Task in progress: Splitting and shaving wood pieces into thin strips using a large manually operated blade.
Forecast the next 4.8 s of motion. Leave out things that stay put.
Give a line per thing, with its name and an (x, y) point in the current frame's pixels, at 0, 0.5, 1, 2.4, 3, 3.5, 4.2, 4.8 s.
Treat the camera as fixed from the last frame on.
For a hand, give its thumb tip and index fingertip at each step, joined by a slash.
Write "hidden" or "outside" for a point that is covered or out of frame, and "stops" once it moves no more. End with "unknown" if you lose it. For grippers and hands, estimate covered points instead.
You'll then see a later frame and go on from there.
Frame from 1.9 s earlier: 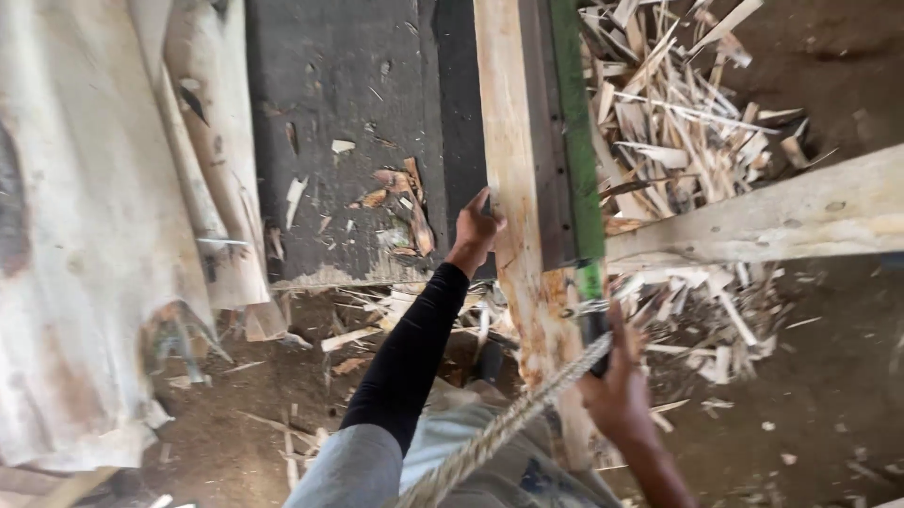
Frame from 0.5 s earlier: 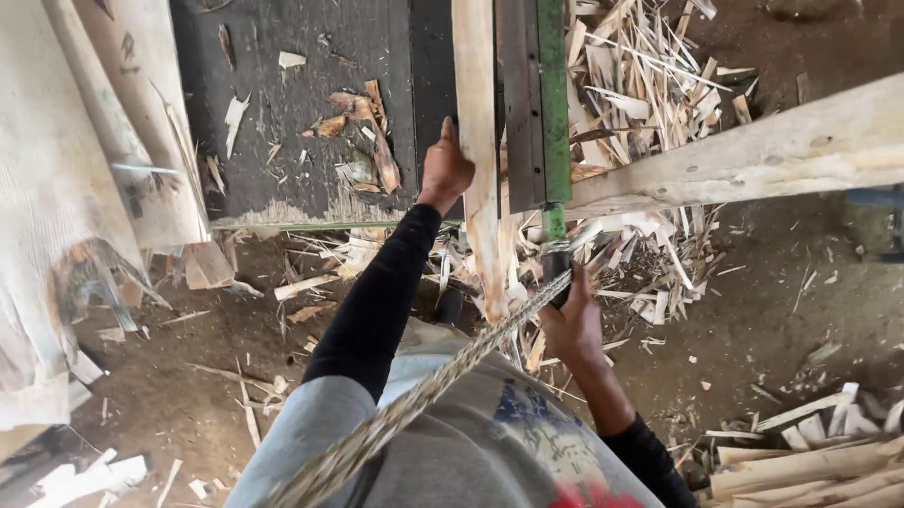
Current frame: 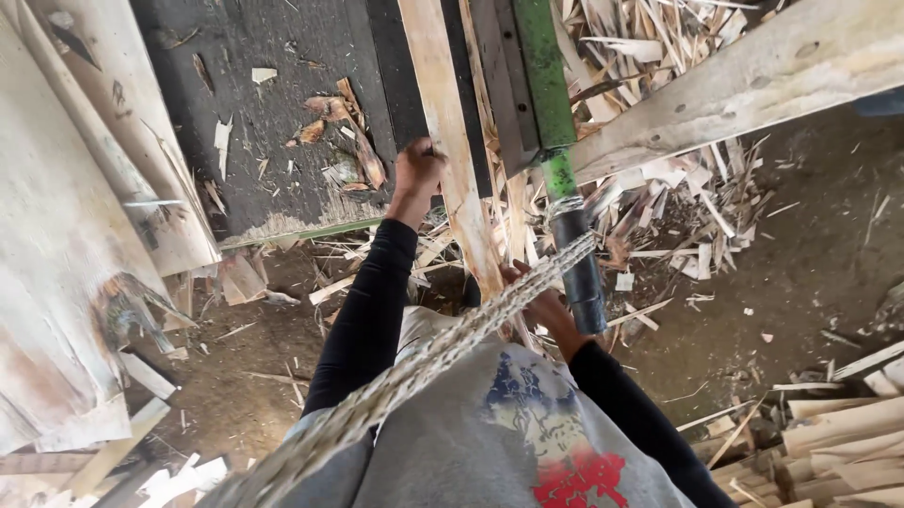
long pale wood strip: (444, 113) (412, 106) (381, 93) (369, 92) (343, 74) (140, 138) (269, 182) (314, 169)
brown-stained wood strip: (514, 212) (519, 249) (587, 150) (149, 49) stops
left hand: (445, 157)/(447, 153) (413, 153)/(417, 140) (391, 161)/(385, 152) (381, 122)/(377, 107) (341, 76)/(323, 55) (208, 147)/(203, 117) (290, 177)/(303, 168) (330, 158)/(335, 152)
right hand: (518, 275)/(526, 261) (558, 258)/(561, 260) (601, 247)/(618, 256) (645, 205)/(641, 210) (533, 279)/(530, 266) (578, 180)/(566, 180) (551, 277)/(562, 245) (556, 275)/(566, 237)

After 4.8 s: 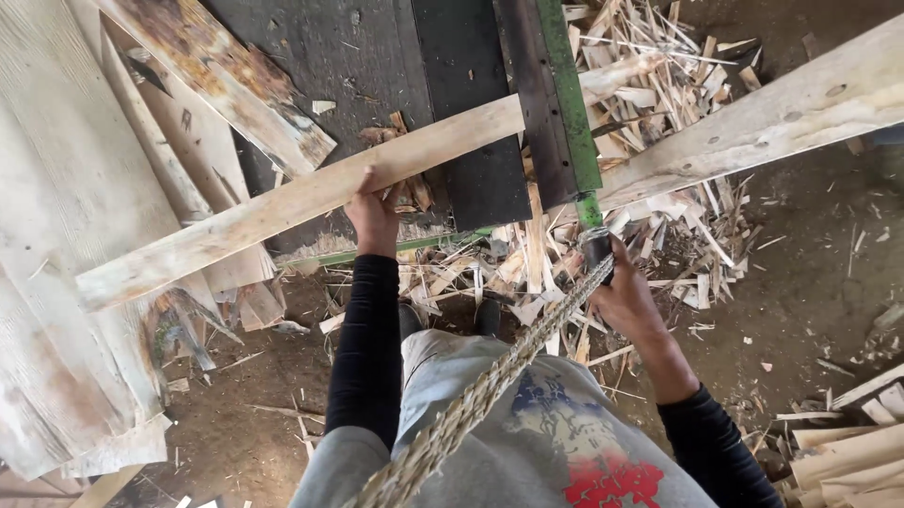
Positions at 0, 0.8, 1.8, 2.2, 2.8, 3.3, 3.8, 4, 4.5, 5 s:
green lever blade with black handle: (562, 113) (530, 141) (531, 55) (573, 85) (520, 128) stops
long pale wood strip: (353, 178) (311, 186) (302, 266) outside hidden hidden hidden hidden hidden hidden
short pointed wood strip: hidden (591, 155) (591, 155) (591, 155) (591, 155) (591, 155) (591, 155) (590, 148) (665, 9) outside
left hand: (370, 168)/(373, 163) (421, 156)/(411, 152) (393, 294)/(373, 280) outside (416, 282)/(398, 260) (441, 166)/(417, 148) (452, 156)/(419, 139) (449, 158)/(415, 142) (464, 181)/(432, 158) (484, 145)/(458, 114)
right hand: (588, 275)/(595, 240) (554, 284)/(576, 244) (560, 269)/(569, 248) (580, 258)/(590, 235) (586, 272)/(564, 263) (506, 194)/(496, 190) (511, 168)/(505, 167) (524, 160)/(521, 159) (588, 61)/(595, 56) (588, 64)/(599, 50)

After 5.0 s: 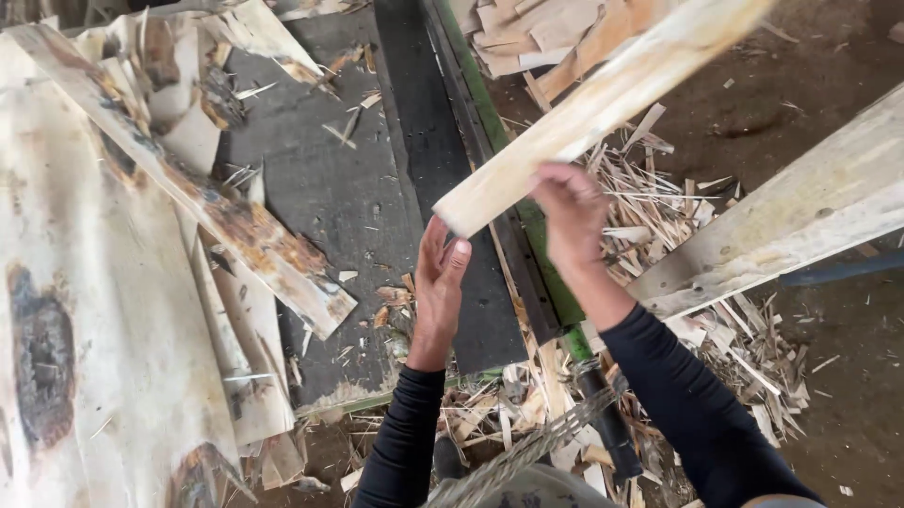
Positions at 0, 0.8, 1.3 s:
green lever blade with black handle: (525, 240) (541, 220) (553, 215)
short pointed wood strip: (607, 102) (380, 287) (458, 256)
left hand: (461, 245)/(442, 222) (305, 340)/(313, 342) (354, 275)/(359, 274)
right hand: (539, 179)/(545, 169) (585, 396)/(566, 360) (595, 399)/(592, 376)

